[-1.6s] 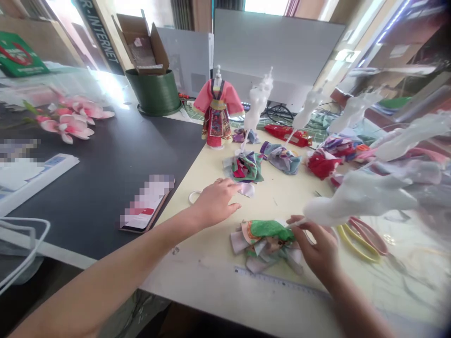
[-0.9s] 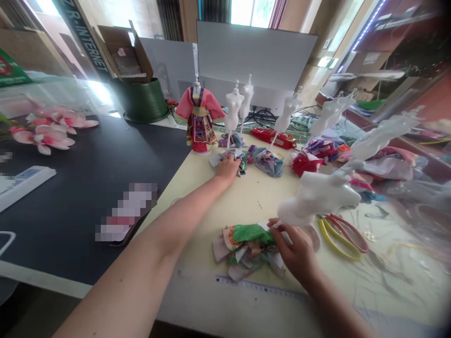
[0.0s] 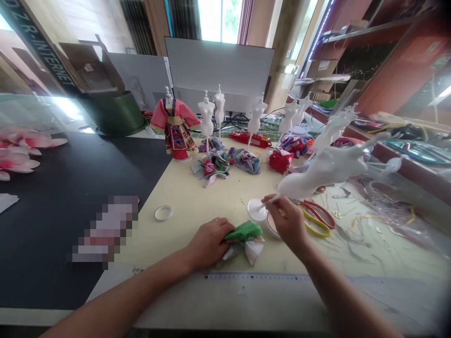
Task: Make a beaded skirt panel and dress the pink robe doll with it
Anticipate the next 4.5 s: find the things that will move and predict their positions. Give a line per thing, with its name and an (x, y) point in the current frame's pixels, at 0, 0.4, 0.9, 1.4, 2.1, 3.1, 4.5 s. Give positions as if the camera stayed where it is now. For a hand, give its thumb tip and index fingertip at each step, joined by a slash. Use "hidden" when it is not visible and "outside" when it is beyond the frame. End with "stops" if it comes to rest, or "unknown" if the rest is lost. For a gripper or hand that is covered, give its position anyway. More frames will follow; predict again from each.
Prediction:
white miniature mannequin on stand: (319, 172) (278, 150) (263, 146) stops
green and pale blue doll dress: (243, 240) (239, 246) (238, 246) (238, 247) (233, 236) (231, 238) (223, 233)
large white tape roll: (276, 226) (276, 226) (276, 226) (276, 226) (276, 226) (276, 226) (300, 196)
left hand: (229, 239)/(234, 238) (227, 243)/(232, 240) (225, 242)/(231, 241) (225, 243)/(232, 240) (226, 227)/(234, 219) (224, 218)/(224, 227) (210, 201)/(206, 213)
right hand: (267, 203)/(264, 205) (258, 182)/(256, 183) (253, 178)/(250, 177) (253, 179)/(251, 180) (248, 222)/(246, 210) (251, 223)/(244, 217) (297, 208)/(295, 210)

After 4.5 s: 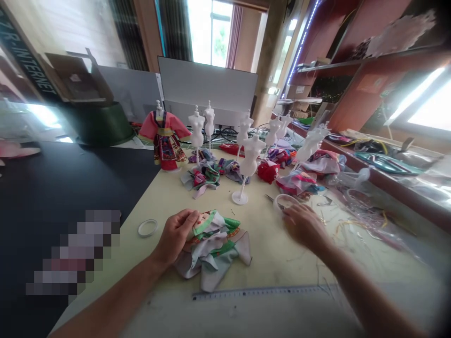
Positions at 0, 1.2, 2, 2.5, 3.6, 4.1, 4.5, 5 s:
green and pale blue doll dress: (214, 246) (222, 258) (217, 252) (220, 254) (206, 236) (208, 241) (212, 242) (211, 251)
fan-shaped floral fabric panel: (204, 223) (209, 230) (271, 213) (271, 220) (256, 229) stops
dark red pointed fabric strip: hidden hidden hidden hidden hidden hidden (208, 217) (218, 214)
left hand: (199, 212)/(196, 225) (215, 242)/(218, 232) (207, 222)/(206, 228) (210, 229)/(210, 232) (188, 203)/(187, 209) (194, 208)/(195, 215) (196, 208)/(197, 216) (202, 212)/(200, 225)
right hand: (286, 216)/(283, 218) (227, 221)/(231, 229) (275, 218)/(278, 224) (279, 214)/(280, 217) (225, 265)/(210, 264) (213, 233)/(210, 227) (219, 221)/(217, 225) (229, 208)/(227, 213)

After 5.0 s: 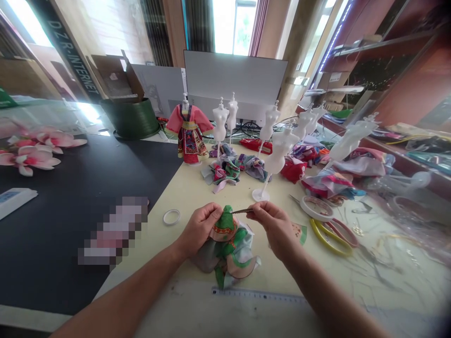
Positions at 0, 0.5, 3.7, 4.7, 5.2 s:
dark red pointed fabric strip: (242, 211) (244, 215) hidden hidden outside
left hand: (225, 208)/(223, 220) (236, 223)/(237, 227) unknown

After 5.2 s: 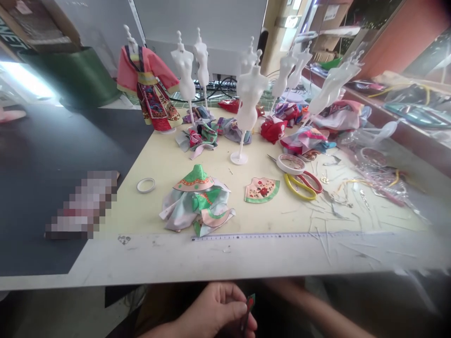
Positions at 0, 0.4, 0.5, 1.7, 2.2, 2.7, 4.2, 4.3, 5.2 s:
dark red pointed fabric strip: (249, 309) (262, 293) hidden hidden hidden (237, 252) stops
left hand: (253, 309)/(246, 309) (253, 291)/(256, 302) (248, 270)/(253, 281) unknown

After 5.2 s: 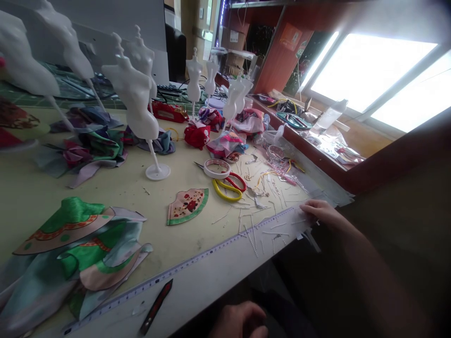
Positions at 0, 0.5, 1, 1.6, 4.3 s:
dark red pointed fabric strip: (156, 306) (156, 306) (156, 306) (156, 306) (147, 204)
right hand: (299, 205)/(307, 214) (291, 207)/(298, 212) (293, 205)/(298, 205) (215, 283)/(204, 286) (157, 194)/(155, 196)

